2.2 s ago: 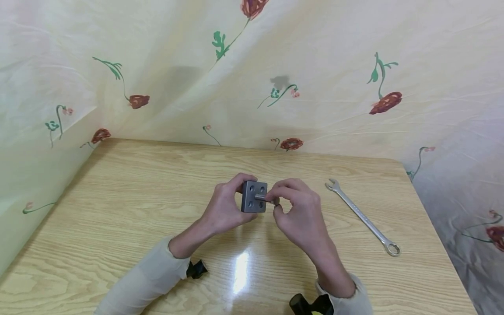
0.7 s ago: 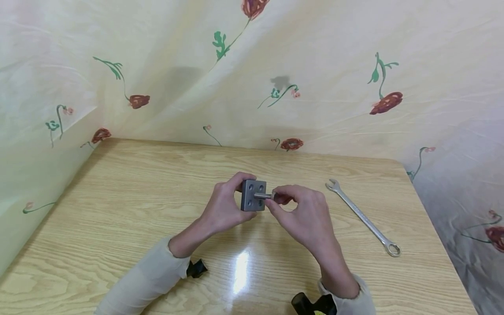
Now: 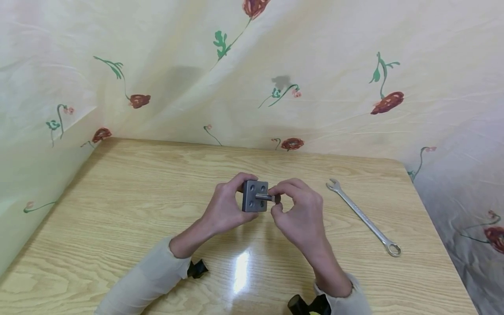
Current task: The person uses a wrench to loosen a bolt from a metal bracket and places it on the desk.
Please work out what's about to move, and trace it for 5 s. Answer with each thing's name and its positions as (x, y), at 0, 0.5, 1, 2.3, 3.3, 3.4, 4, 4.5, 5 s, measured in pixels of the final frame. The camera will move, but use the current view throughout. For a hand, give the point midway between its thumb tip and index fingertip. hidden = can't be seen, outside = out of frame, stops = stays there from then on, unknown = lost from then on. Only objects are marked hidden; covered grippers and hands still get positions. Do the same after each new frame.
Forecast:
right hand: (285, 200) (277, 193) (279, 202) (275, 198) (279, 200) (279, 200) (281, 200) (277, 191) (283, 201)

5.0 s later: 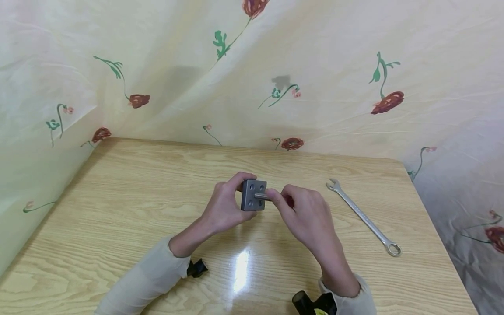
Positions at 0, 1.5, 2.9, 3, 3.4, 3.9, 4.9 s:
right hand: (282, 201) (282, 194) (284, 197) (285, 197) (286, 196) (286, 197) (287, 191)

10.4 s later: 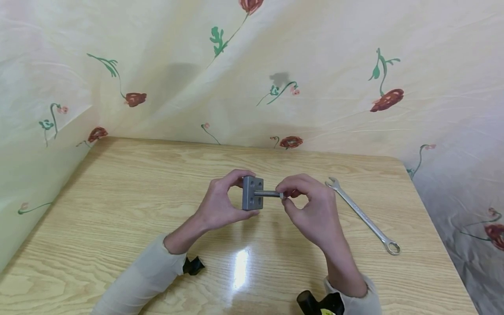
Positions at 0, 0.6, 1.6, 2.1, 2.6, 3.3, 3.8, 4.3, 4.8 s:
right hand: (290, 195) (288, 192) (287, 194) (289, 198) (294, 186) (287, 197) (289, 194) (293, 195) (291, 184)

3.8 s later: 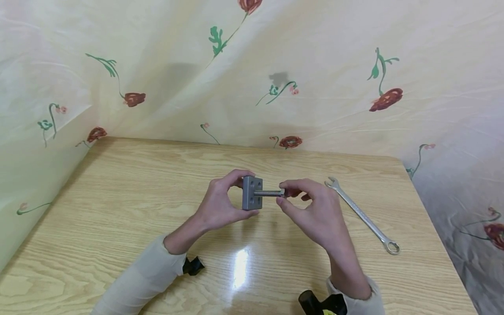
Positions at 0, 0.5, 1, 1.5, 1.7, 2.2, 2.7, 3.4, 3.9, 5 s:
right hand: (289, 194) (292, 195) (290, 184) (289, 196) (286, 193) (287, 194) (288, 197) (289, 193) (288, 192) (288, 186)

